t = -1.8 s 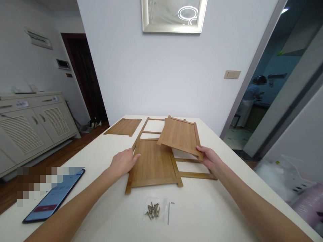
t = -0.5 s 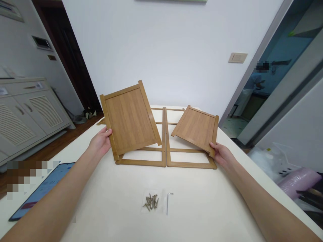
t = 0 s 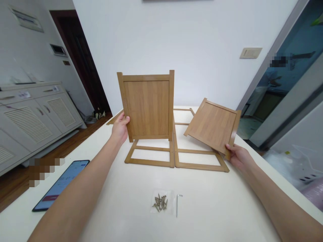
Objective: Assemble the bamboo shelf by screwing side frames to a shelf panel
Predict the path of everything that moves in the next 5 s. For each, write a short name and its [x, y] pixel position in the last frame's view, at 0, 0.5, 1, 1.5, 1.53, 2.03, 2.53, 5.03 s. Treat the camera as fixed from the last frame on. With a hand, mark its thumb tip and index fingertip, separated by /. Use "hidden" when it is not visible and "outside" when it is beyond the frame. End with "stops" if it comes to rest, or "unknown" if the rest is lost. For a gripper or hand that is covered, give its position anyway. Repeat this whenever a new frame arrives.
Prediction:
bamboo shelf panel: [148, 109] [146, 111] [149, 115] [151, 116] [152, 115] [150, 117] [150, 117] hidden
bamboo shelf panel: [213, 126] [219, 125] [225, 123] [224, 124] [224, 124] [228, 122] [264, 101] [192, 104]
left hand: [131, 117]/[129, 111] [130, 120]/[128, 114] [133, 122]/[132, 116] [135, 124]/[134, 116] stops

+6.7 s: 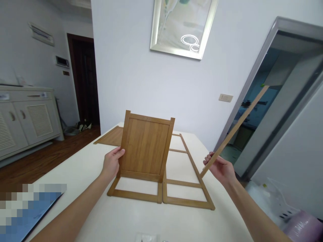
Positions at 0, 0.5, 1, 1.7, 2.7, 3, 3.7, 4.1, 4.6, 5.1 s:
bamboo shelf panel: [146, 147] [137, 152] [137, 160] [136, 167] hidden hidden hidden hidden hidden hidden
bamboo shelf panel: [234, 131] [166, 149] [162, 159] [160, 164] [155, 155] [138, 145] [116, 137] [115, 138] stops
left hand: [125, 149]/[124, 147] [134, 151]/[134, 151] [139, 157]/[138, 157] [139, 154]/[143, 160] [123, 156]/[125, 151] [124, 156]/[125, 153] [122, 156]/[124, 151] [121, 156]/[123, 152] [120, 156]/[121, 154] [122, 153]/[122, 157]
right hand: [213, 155]/[212, 151] [181, 162]/[180, 160] [179, 170]/[179, 169] [175, 172]/[174, 172] [168, 162]/[169, 163] [150, 149]/[151, 148] [123, 138]/[124, 138] [123, 139]/[125, 140] [121, 141]/[124, 143] [161, 152]/[165, 152]

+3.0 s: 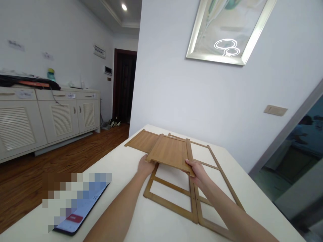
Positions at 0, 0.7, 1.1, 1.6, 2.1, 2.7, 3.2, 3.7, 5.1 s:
bamboo shelf panel: [171, 153] [146, 139] [145, 139] stops
bamboo ladder-style side frame: [172, 177] [172, 177] [172, 177] [172, 177] [172, 177] [180, 170] [178, 171] stops
bamboo ladder-style side frame: [210, 177] [210, 177] [210, 177] [210, 177] [210, 177] [210, 181] [221, 185] [232, 193] [237, 192]
left hand: [155, 160]/[156, 157] [153, 160]/[154, 154] [153, 159]/[154, 155] [151, 159]/[152, 157] [154, 157]/[152, 161] [157, 178]/[153, 172] [156, 183]/[153, 177] stops
right hand: [184, 160]/[185, 159] [154, 142]/[154, 142] [153, 142]/[154, 144] [152, 144]/[153, 146] [194, 164]/[197, 165] outside/[260, 225] outside/[279, 232] outside/[296, 240] unknown

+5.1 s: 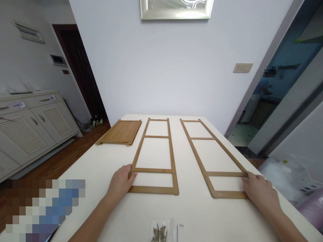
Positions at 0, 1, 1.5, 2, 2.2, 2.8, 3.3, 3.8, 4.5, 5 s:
bamboo shelf panel: [121, 132] [121, 132] [121, 132] [121, 132] [121, 132] [121, 132] [121, 132] [121, 132] [152, 127] [182, 122]

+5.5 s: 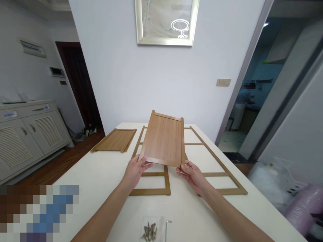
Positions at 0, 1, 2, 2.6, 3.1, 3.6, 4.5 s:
bamboo shelf panel: [164, 140] [165, 143] [181, 151] [185, 151] [185, 152] [187, 151] [169, 134]
bamboo ladder-style side frame: [151, 171] [151, 171] [151, 171] [151, 171] [135, 155] [136, 150] [146, 164]
left hand: [148, 155]/[148, 154] [139, 150]/[140, 148] [134, 151]/[135, 154] [125, 178]/[123, 178] [121, 169]/[118, 169] [118, 165]/[117, 164] [126, 180]/[124, 181]
right hand: [181, 166]/[183, 163] [187, 146]/[188, 152] [204, 162]/[204, 157] [204, 172]/[205, 166] [202, 173]/[202, 162] [206, 171]/[206, 161] [193, 129]/[192, 127]

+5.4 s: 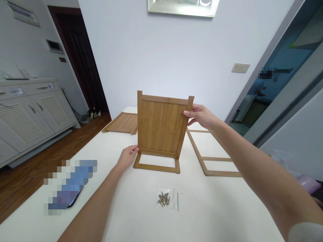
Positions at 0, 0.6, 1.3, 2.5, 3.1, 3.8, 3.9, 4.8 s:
right hand: [184, 112]/[181, 110] [178, 140]/[177, 138] [179, 154]/[179, 156] [179, 154]/[179, 156] [179, 154]/[179, 157] [180, 152]/[179, 153] [180, 152]/[179, 154] [179, 149]/[177, 146]

